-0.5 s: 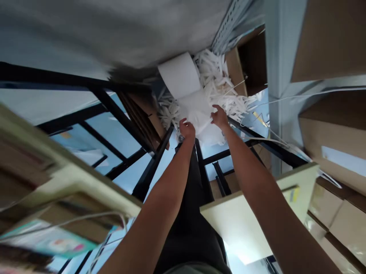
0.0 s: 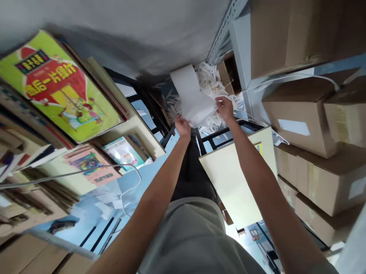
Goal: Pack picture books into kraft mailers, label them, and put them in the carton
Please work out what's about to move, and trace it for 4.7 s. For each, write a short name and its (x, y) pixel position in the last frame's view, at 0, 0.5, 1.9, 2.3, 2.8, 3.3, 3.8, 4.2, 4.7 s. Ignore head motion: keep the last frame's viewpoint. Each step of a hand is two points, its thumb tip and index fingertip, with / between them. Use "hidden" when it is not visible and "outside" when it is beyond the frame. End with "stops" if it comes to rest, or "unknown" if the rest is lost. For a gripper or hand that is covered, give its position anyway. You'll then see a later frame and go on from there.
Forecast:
white foam wrap sheet: (198, 107) (208, 119) (258, 146) (261, 174) (233, 179) (240, 179) (260, 192) (252, 188) (238, 178)
left hand: (185, 119)/(182, 113) (197, 129)/(184, 121) (219, 158)/(223, 158) (235, 145)/(233, 142) (221, 170)/(223, 161) (217, 162)/(218, 152) (210, 156)/(216, 151) (222, 155)/(225, 151) (225, 148)/(225, 147)
right hand: (214, 100)/(213, 100) (212, 126)/(218, 115) (260, 150)/(256, 144) (265, 203)/(256, 194) (241, 198)/(241, 203) (264, 206)/(257, 202) (341, 271)/(311, 244) (278, 218)/(269, 217) (252, 201)/(247, 202)

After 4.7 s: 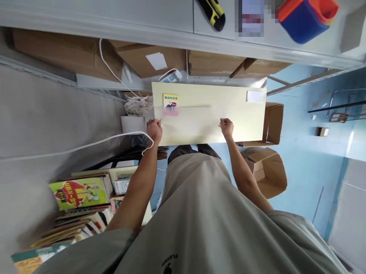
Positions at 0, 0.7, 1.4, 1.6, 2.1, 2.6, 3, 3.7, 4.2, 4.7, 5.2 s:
white foam wrap sheet: (192, 122) (214, 121) (206, 124) (201, 124) (201, 125) (204, 123) (202, 118) (207, 123) (208, 122) (205, 122) (204, 121)
small yellow and pink picture book: (170, 105) (170, 105) (170, 105) (170, 105) (170, 103) (175, 88) (224, 119) (231, 123) stops
left hand: (159, 124)/(161, 123) (185, 125)/(180, 117) (192, 129)/(184, 118) (189, 127)/(184, 120) (174, 107)/(164, 101) (174, 88)/(167, 90) (221, 116)/(213, 116) (222, 122)/(222, 120) (222, 121)/(222, 120) (223, 123)/(222, 121) (228, 121)/(222, 119)
right hand: (221, 118)/(221, 122) (245, 116)/(245, 119) (209, 120)/(213, 128) (205, 120)/(209, 126) (204, 120)/(208, 126) (204, 120)/(208, 126) (220, 116)/(215, 124) (240, 123)/(239, 124) (238, 124)/(237, 126) (227, 125)/(226, 126) (232, 115)/(231, 116)

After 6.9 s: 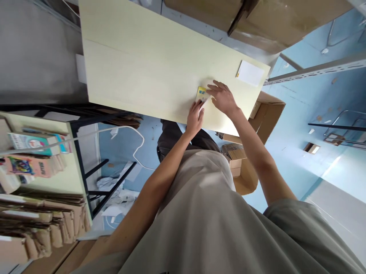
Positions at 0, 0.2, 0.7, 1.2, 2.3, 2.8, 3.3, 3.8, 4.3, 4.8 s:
white foam wrap sheet: (180, 88) (184, 94) (185, 97) (186, 96) (183, 93) stops
small yellow and pink picture book: (202, 97) (197, 99) (186, 98) (186, 98) (183, 97) stops
yellow and black utility knife: hidden hidden hidden hidden hidden hidden outside (190, 104) (181, 87) (180, 86)
left hand: (204, 107)/(206, 101) (194, 108)/(196, 108) (180, 109)/(182, 112) (177, 107)/(170, 105) (160, 41)/(168, 12) unknown
right hand: (208, 95)/(203, 90) (204, 86)/(202, 86) (188, 76)/(190, 80) (187, 77)/(191, 74) (166, 43)/(164, 12) unknown

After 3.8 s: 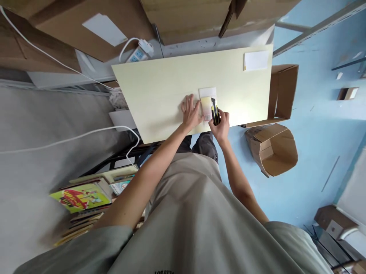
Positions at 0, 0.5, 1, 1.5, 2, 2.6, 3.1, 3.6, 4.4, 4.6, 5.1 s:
yellow and black utility knife: (214, 111) (199, 100) (198, 100) (198, 103) (198, 102) (198, 100) (198, 107) (200, 116) (203, 130) (204, 133) (204, 138)
left hand: (206, 115)/(200, 100) (197, 111)/(192, 95) (198, 109)/(194, 94) (198, 109)/(194, 93) (198, 108)/(194, 93) (200, 107)/(196, 93) (201, 109)/(196, 94) (202, 110)/(197, 96) (202, 110)/(198, 95) (201, 110)/(195, 96) (203, 108)/(194, 97)
right hand: (212, 118)/(215, 109) (197, 102)/(201, 95) (197, 103)/(201, 95) (198, 108)/(201, 100) (198, 107)/(200, 98) (198, 104)/(201, 96) (199, 112)/(201, 102) (201, 121)/(203, 112) (205, 135)/(206, 126) (205, 138)/(206, 129) (206, 144)/(207, 134)

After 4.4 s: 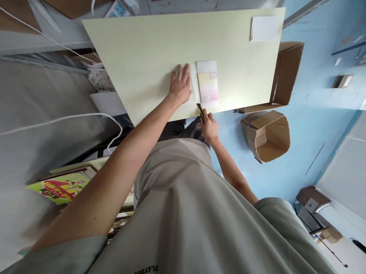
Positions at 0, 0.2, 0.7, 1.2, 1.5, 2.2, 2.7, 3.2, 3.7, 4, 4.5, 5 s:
white foam wrap sheet: (208, 84) (208, 84) (208, 84) (208, 84) (208, 84) (208, 84) (206, 83) (211, 76) (261, 6) outside hidden hidden
small yellow and pink picture book: (208, 87) (208, 87) (208, 87) (208, 87) (208, 87) (208, 87) (207, 84) (213, 80) (264, 12) outside hidden hidden
yellow and black utility knife: (201, 113) (202, 116) (202, 121) (212, 96) hidden hidden hidden hidden hidden hidden hidden hidden
left hand: (201, 89)/(195, 71) (199, 89)/(192, 72) (202, 85)/(191, 73) (194, 88)/(197, 75) outside (170, 52)/(176, 43) (198, 92)/(198, 87) unknown
right hand: (203, 119)/(204, 108) (203, 121)/(204, 111) (204, 127)/(205, 117) (208, 105)/(212, 81) unknown

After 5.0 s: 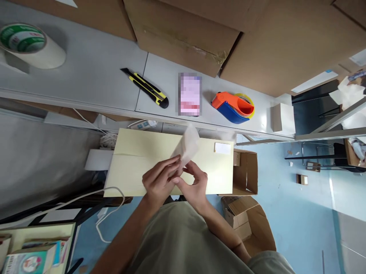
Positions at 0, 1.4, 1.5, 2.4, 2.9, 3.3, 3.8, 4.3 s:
white foam wrap sheet: (186, 149) (175, 184) (173, 183) (134, 150) (137, 148) (130, 153) stops
small yellow and pink picture book: (184, 155) (176, 190) (174, 189) (134, 152) (137, 151) (130, 155) stops
left hand: (180, 165)/(183, 164) (168, 191)/(164, 178) (165, 191)/(162, 178) (126, 154)/(131, 146) (129, 153)/(133, 145) (128, 174)/(126, 160) outside outside
right hand: (172, 174)/(178, 158) (187, 192)/(193, 181) (185, 190)/(189, 183) (141, 156)/(140, 150) (140, 154)/(142, 149) (136, 162)/(137, 151) (70, 244)/(50, 237) outside

